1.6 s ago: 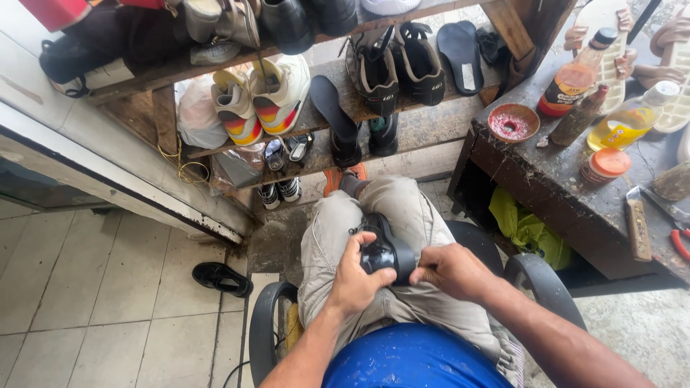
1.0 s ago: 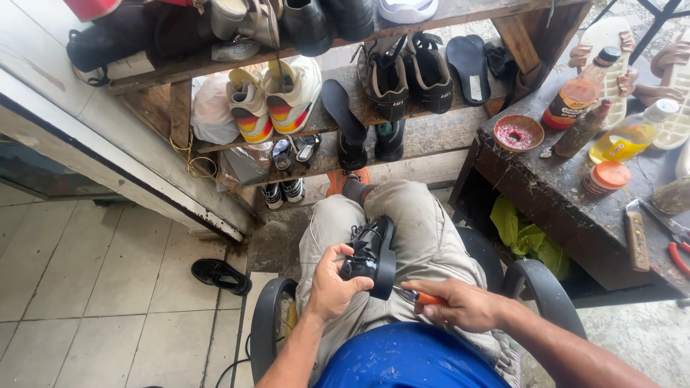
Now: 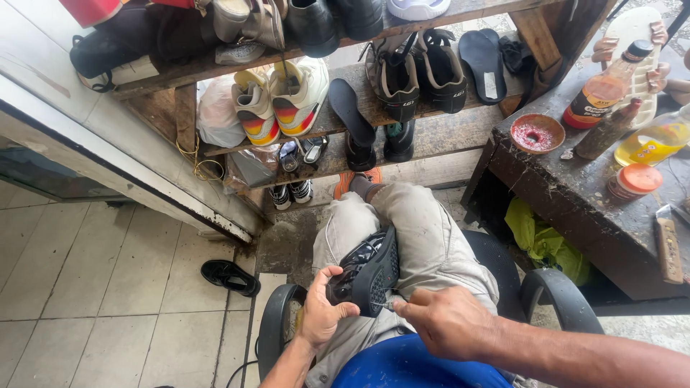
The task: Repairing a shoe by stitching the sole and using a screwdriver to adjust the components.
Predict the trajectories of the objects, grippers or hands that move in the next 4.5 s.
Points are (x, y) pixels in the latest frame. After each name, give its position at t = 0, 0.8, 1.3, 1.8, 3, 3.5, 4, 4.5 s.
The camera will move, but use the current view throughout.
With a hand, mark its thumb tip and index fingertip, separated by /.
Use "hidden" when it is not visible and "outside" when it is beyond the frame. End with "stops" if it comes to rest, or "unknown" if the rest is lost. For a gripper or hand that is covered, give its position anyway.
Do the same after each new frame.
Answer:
glossy black lace-up shoe: (367, 273) (366, 271) (380, 270) (390, 270) (396, 273) (396, 264) (404, 261) (403, 261)
orange-handled stitching awl: (395, 307) (386, 301) (437, 302) (489, 304) hidden hidden hidden hidden
left hand: (362, 307)/(342, 272) (355, 303)/(340, 270) (392, 310)/(362, 270) (408, 317)/(373, 279) (417, 324)/(379, 291) (420, 307)/(380, 280) (366, 310)/(369, 301) (281, 302)/(292, 309)
right hand: (406, 317)/(395, 308) (389, 307)/(383, 303) (404, 308)/(416, 307) (415, 311)/(428, 312) (424, 320)/(441, 326) (424, 299)/(442, 307) (439, 289)/(458, 299) (436, 288)/(451, 299)

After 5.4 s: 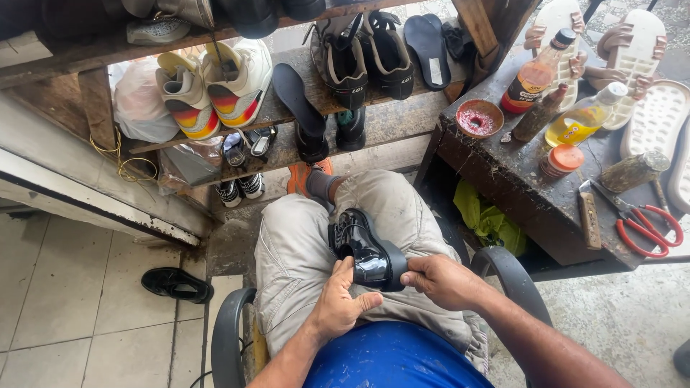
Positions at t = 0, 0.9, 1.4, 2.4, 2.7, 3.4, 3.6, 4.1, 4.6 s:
glossy black lace-up shoe: (367, 251) (366, 254) (359, 249) (328, 208) (326, 200) (334, 201) stops
orange-handled stitching awl: hidden hidden hidden (403, 255) (408, 242) (404, 229) (404, 228) (404, 230) (407, 237)
left hand: (383, 297)/(382, 278) (379, 307)/(378, 288) (374, 289)/(364, 273) (382, 196)/(357, 186) (390, 181)/(372, 169) (401, 194)/(387, 178) stops
right hand: (402, 277)/(416, 288) (400, 280)/(413, 291) (391, 274)/(398, 279) (385, 235)/(375, 219) (392, 218)/(388, 197) (397, 239)/(400, 211) (398, 242)/(400, 214) (402, 248)/(405, 217) (405, 249)/(406, 220)

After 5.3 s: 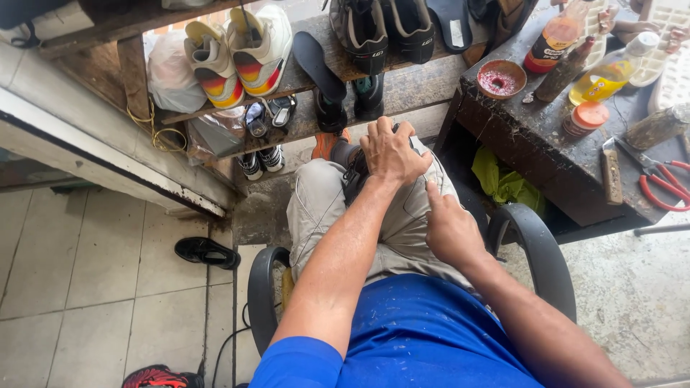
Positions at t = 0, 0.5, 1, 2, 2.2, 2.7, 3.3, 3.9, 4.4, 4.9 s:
glossy black lace-up shoe: (358, 165) (358, 166) (359, 168) (359, 164) (349, 163) (362, 172) (377, 184) (381, 187) (388, 190) (353, 196)
orange-handled stitching awl: (430, 192) (434, 199) (435, 198) (443, 208) (458, 248) (432, 258) (447, 263) stops
thin black stitching thread: hidden hidden hidden hidden hidden (414, 171) (428, 170) (437, 165) (437, 166) hidden
left hand: (424, 156)/(411, 139) (425, 156)/(412, 138) (427, 158)/(413, 139) (424, 151)/(411, 135) (409, 141)/(392, 127) (361, 157)/(346, 148) (385, 179)/(365, 167) (383, 216)/(362, 154) (328, 204)/(326, 220) (375, 196)/(349, 202)
right hand: (430, 214)/(430, 182) (433, 212)/(434, 181) (440, 219)/(435, 184) (441, 217)/(442, 188) (449, 263)/(454, 228) (432, 268)/(426, 248) (433, 173)/(429, 169) (468, 167)/(457, 169) (472, 163)/(462, 165) (366, 195)/(362, 199)

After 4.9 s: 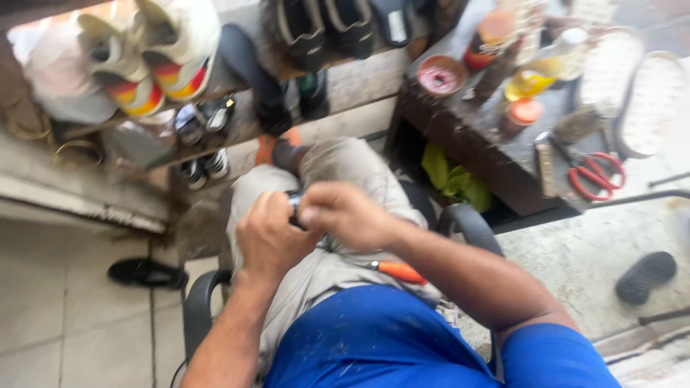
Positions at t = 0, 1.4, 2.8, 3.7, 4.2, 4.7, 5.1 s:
glossy black lace-up shoe: (295, 210) (276, 203) (328, 226) (322, 225) (310, 227) (308, 226) (304, 210)
orange-handled stitching awl: (396, 271) (396, 271) (396, 271) (396, 271) (396, 271) (396, 271) (411, 266)
left hand: (315, 212)/(287, 222) (280, 200)/(243, 210) (170, 263)/(139, 249) (206, 311)/(207, 352) (220, 274)/(186, 265) (316, 245)/(296, 221) (253, 231)/(242, 212)
right hand: (304, 213)/(300, 217) (312, 223)/(307, 156) (423, 212)/(417, 192) (341, 241)/(357, 221) (327, 240)/(334, 211) (385, 252)/(385, 216) (412, 273)/(421, 268)

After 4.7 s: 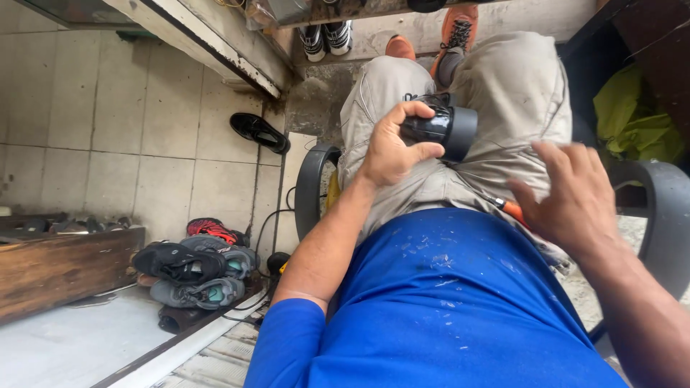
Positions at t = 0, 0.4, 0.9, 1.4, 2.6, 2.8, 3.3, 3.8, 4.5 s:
glossy black lace-up shoe: (440, 127) (439, 108) (437, 112) (436, 114) (429, 114) (429, 122) (426, 121) (421, 121) (418, 123)
orange-handled stitching awl: (513, 211) (531, 211) (481, 165) (462, 156) (493, 165) (506, 168) (495, 168) (487, 160) (479, 158)
left hand: (442, 151)/(430, 117) (379, 115)/(373, 90) (369, 128)/(362, 105) (372, 131)/(365, 107) (399, 133)/(383, 108) (406, 145)/(391, 118) (412, 146)/(392, 119) (406, 147)/(387, 120) (399, 145)/(382, 118)
right hand: (513, 185)/(535, 144) (527, 219)/(538, 218) (487, 180)/(483, 158) (466, 168)/(463, 145) (494, 180)/(487, 150) (511, 183)/(499, 158) (507, 178)/(489, 161) (491, 167)/(479, 152) (479, 166)/(471, 148)

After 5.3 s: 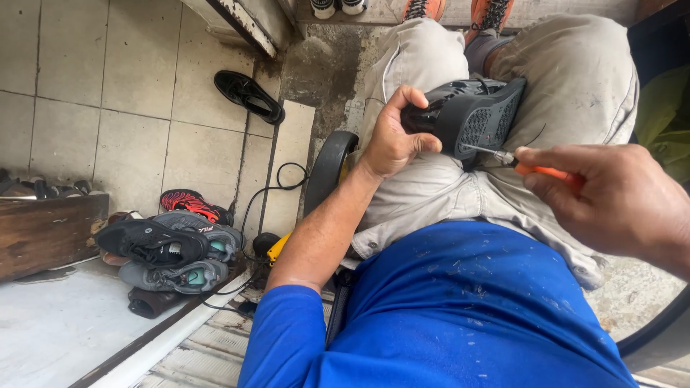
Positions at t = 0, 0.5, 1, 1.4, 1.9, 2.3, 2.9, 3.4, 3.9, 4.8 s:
glossy black lace-up shoe: (469, 119) (466, 118) (465, 118) (463, 118) (461, 117) (461, 118) (463, 117) (472, 121) (460, 116) (454, 118)
orange-handled stitching awl: (537, 169) (519, 160) (522, 154) (506, 153) (514, 153) (506, 158) (505, 156) (541, 179) (502, 157) (498, 154)
left hand: (442, 145)/(422, 108) (436, 142)/(419, 106) (432, 142)/(416, 106) (426, 140)/(414, 104) (423, 137)/(411, 102) (422, 136)/(410, 101) (420, 135)/(410, 100) (441, 154)/(431, 96) (436, 140)/(417, 97) (427, 139)/(412, 98)
right hand: (535, 180)/(523, 159) (531, 169)/(515, 154) (529, 169)/(505, 144) (517, 168)/(500, 152) (526, 168)/(495, 145) (508, 165)/(490, 147) (499, 163)/(491, 140) (562, 215)/(523, 177) (514, 160)/(499, 148) (488, 163)/(475, 153)

